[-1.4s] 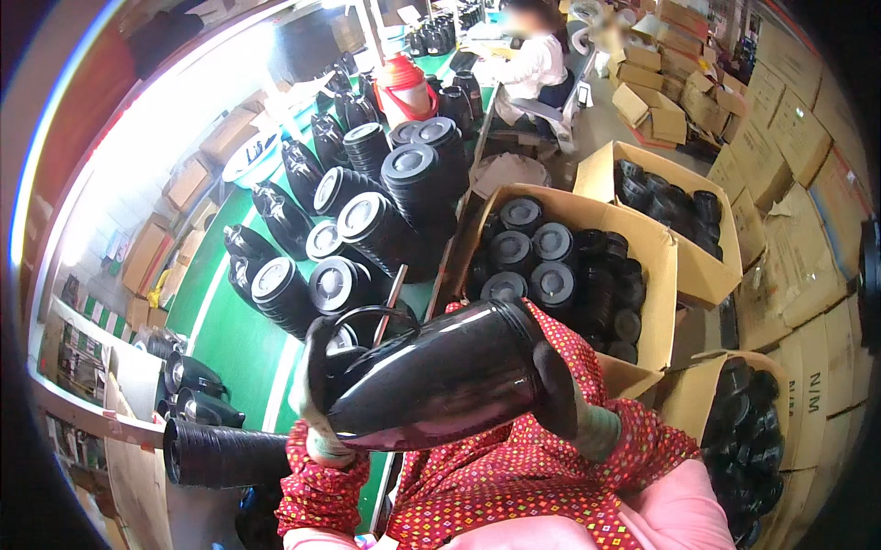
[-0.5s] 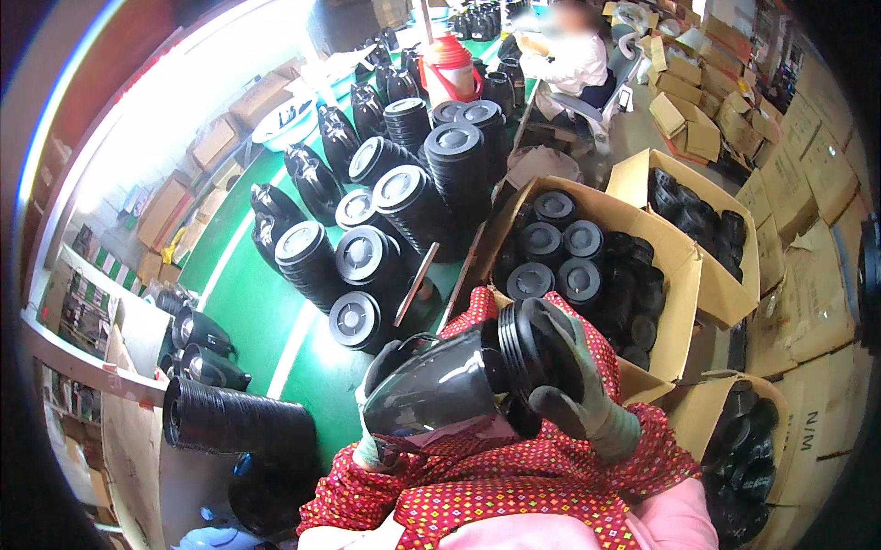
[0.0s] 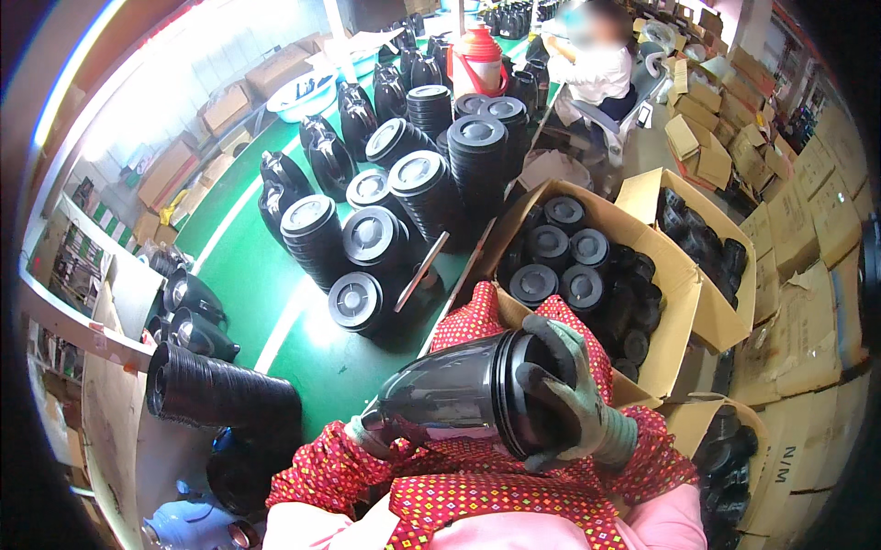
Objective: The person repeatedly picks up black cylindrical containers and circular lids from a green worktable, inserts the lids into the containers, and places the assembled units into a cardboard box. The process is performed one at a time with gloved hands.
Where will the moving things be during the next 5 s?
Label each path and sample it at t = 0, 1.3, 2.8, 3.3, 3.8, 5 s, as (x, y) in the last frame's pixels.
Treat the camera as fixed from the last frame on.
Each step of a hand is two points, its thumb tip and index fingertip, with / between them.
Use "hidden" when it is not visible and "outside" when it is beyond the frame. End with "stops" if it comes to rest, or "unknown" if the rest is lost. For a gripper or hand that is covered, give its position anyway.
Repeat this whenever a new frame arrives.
glossy black thermos jug: (443, 395) (480, 397) (485, 371) (471, 386) (486, 375) (530, 396)
round black screw lid: (523, 395) (564, 384) (588, 369) hidden hidden (537, 343)
left hand: (452, 390)/(450, 347) (438, 378)/(433, 310) (391, 332)/(434, 315) (456, 354)/(469, 288) (472, 430)/(493, 375) (417, 304)/(411, 270)
right hand: (517, 467)/(524, 361) (553, 338)/(501, 338) (569, 394)/(562, 324) (486, 420)/(477, 347) (514, 422)/(497, 384) (528, 345)/(523, 328)

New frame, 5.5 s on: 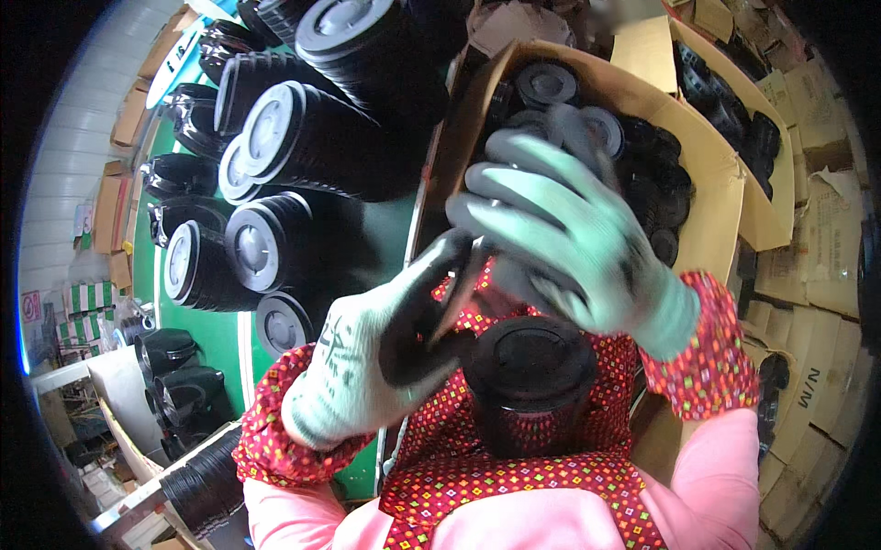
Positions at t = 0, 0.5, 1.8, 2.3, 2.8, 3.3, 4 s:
glossy black thermos jug: (529, 412) (529, 412) (529, 412) (529, 412) (529, 412) (529, 412) (528, 394)
round black screw lid: (530, 359) (530, 359) (530, 359) (530, 359) (530, 359) (530, 359) (538, 341)
metal T-handle tool with red head: (461, 286) (533, 281) (556, 296) (558, 290) (559, 319) (543, 299) (407, 223)
left hand: (451, 334)/(444, 237) (613, 383)/(645, 303) (548, 381)/(531, 264) (510, 314)/(528, 275) (515, 313)/(508, 296) (529, 328)/(521, 277) (400, 265)/(390, 260)
right hand: (511, 267)/(481, 219) (513, 292)/(496, 282) (536, 354)/(542, 286) (565, 352)/(569, 280) (564, 352)/(568, 278) (554, 351)/(576, 272) (561, 423)/(547, 314)

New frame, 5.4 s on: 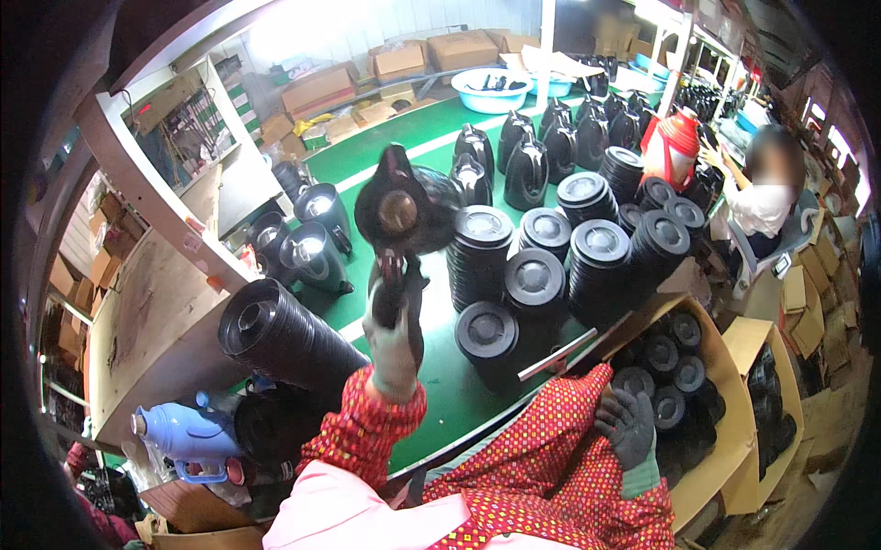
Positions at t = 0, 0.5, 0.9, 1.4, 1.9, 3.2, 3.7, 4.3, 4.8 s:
glossy black thermos jug: (409, 209) (416, 174) (427, 175) stops
glossy black thermos jug: (321, 213) (321, 213) (321, 213) (329, 202) (423, 218) (432, 406) (418, 418) (482, 435) (549, 453)
round black screw lid: (486, 330) (486, 330) (486, 330) (486, 330) (486, 330) (486, 330) (482, 331) (556, 443) (623, 472)
left hand: (408, 284)/(401, 260) (417, 187)/(412, 191) (386, 191)/(342, 190) (364, 190)/(329, 190) (439, 285)/(428, 260) (444, 422)/(462, 387) (400, 422)/(410, 399) (489, 441)/(500, 416) (523, 436)/(524, 407)
right hand: (646, 396)/(618, 392) (650, 411)/(623, 405) (645, 411)/(616, 403) (644, 409)/(617, 401) (599, 364)/(596, 329) (474, 368)/(489, 327) (459, 355)/(464, 310) (527, 479)/(574, 402) (612, 499)/(642, 435)

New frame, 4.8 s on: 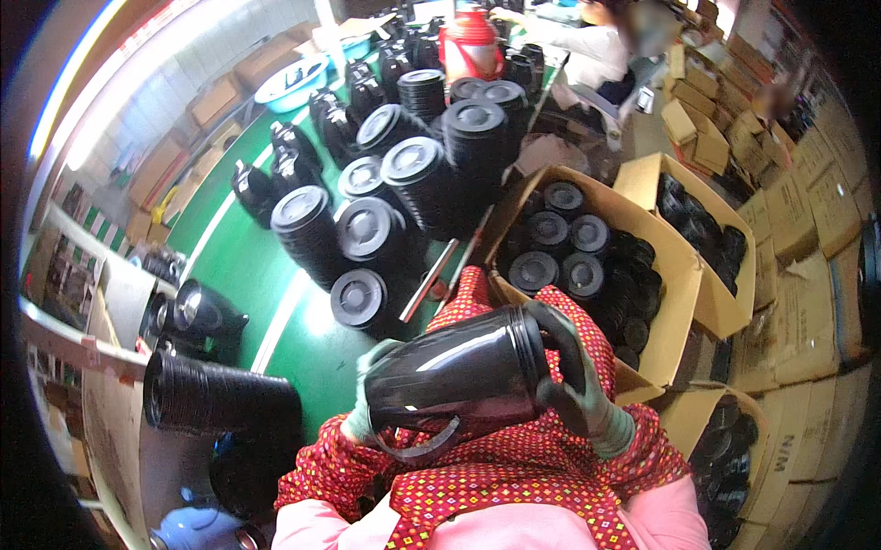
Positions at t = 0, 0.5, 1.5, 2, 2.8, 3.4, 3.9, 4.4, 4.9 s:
metal T-handle tool with red head: (429, 280) (429, 280) (429, 280) (429, 280) (429, 280) (429, 280) (429, 280) (438, 279) (554, 272)
glossy black thermos jug: (447, 374) (468, 366) (471, 366) (483, 368) (484, 364) (515, 377) (529, 392) (530, 379) (564, 321)
round black screw lid: (534, 357) (562, 357) (550, 361) (571, 363) (573, 360) (545, 346) (531, 340) (531, 342) (565, 324)
left hand: (424, 371)/(413, 344) (440, 385)/(407, 326) (448, 386)/(441, 332) (453, 386)/(447, 336) (474, 382)/(479, 354) (494, 360)/(515, 316) (471, 383)/(476, 338) (421, 311)/(420, 274) (560, 286)/(542, 277)
right hand: (536, 390)/(534, 311) (568, 392)/(567, 299) (588, 338)/(544, 305) (569, 401)/(570, 313) (561, 382)/(561, 319) (557, 315)/(531, 312) (559, 299)/(553, 317) (543, 333)/(543, 334) (532, 288)/(522, 278)

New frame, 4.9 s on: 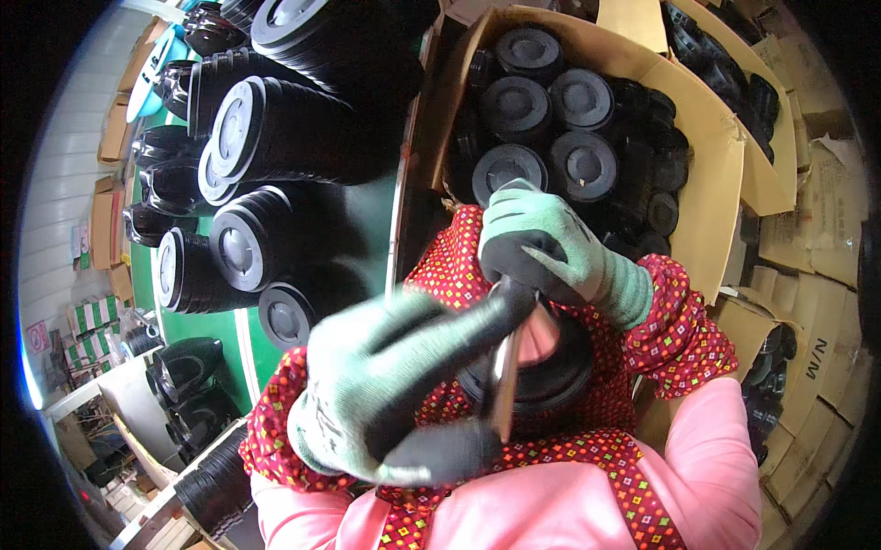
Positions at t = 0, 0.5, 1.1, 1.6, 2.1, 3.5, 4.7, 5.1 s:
metal T-handle tool with red head: (515, 351) (535, 292) (545, 307) (548, 298) (552, 325) (521, 323) (375, 187) (340, 257)
glossy black thermos jug: (540, 410) (540, 410) (540, 410) (540, 410) (540, 410) (540, 410) (536, 406) (433, 396)
left hand: (508, 473)/(499, 312) (631, 420)/(640, 369) (460, 464)/(500, 418) (521, 348)/(523, 266) (507, 330)/(530, 269) (628, 448)/(654, 421) (387, 218)/(351, 171) (415, 435)/(389, 373)
right hand: (497, 272)/(478, 249) (524, 284)/(493, 293) (552, 365)/(542, 297) (550, 364)/(554, 282) (585, 377)/(580, 310) (513, 328)/(482, 310) (587, 352)/(585, 280) (577, 226)/(512, 213)

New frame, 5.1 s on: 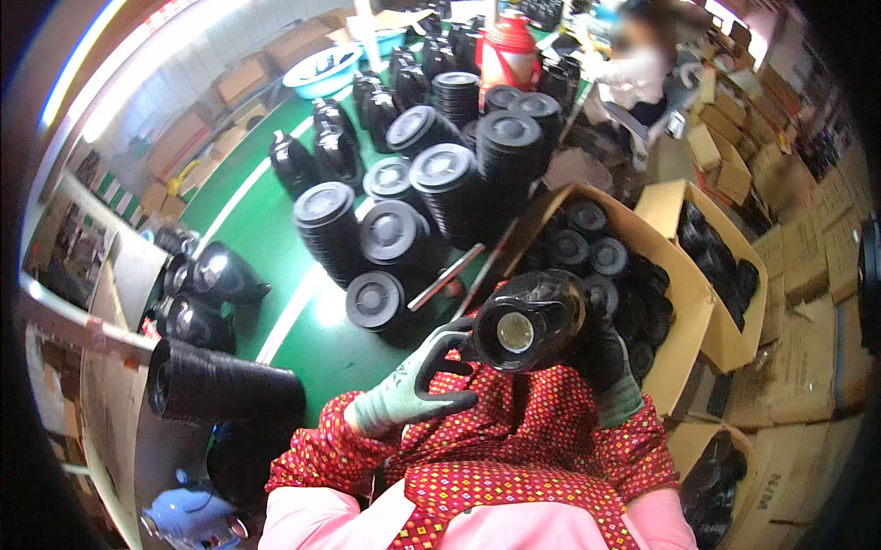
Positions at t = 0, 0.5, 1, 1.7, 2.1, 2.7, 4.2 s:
glossy black thermos jug: (530, 322) (237, 254) (289, 198) (284, 203) stops
glossy black thermos jug: (227, 274) (227, 274) (227, 274) (231, 266) (323, 336) (457, 407) (399, 399)
round black screw lid: (373, 298) (373, 298) (373, 298) (373, 298) (373, 298) (373, 298) (460, 384)
left hand: (469, 388)/(475, 336) (257, 309)/(258, 295) (288, 211)/(284, 220) (252, 264)/(223, 276) (341, 390)/(322, 374) (390, 425)/(406, 351) (408, 387)/(430, 366)
right hand: (596, 301)/(563, 289) (444, 352)/(429, 347) (426, 397)/(412, 381) (434, 395)/(421, 371) (383, 321)/(391, 270) (528, 376)/(500, 363) (449, 434)/(460, 334)

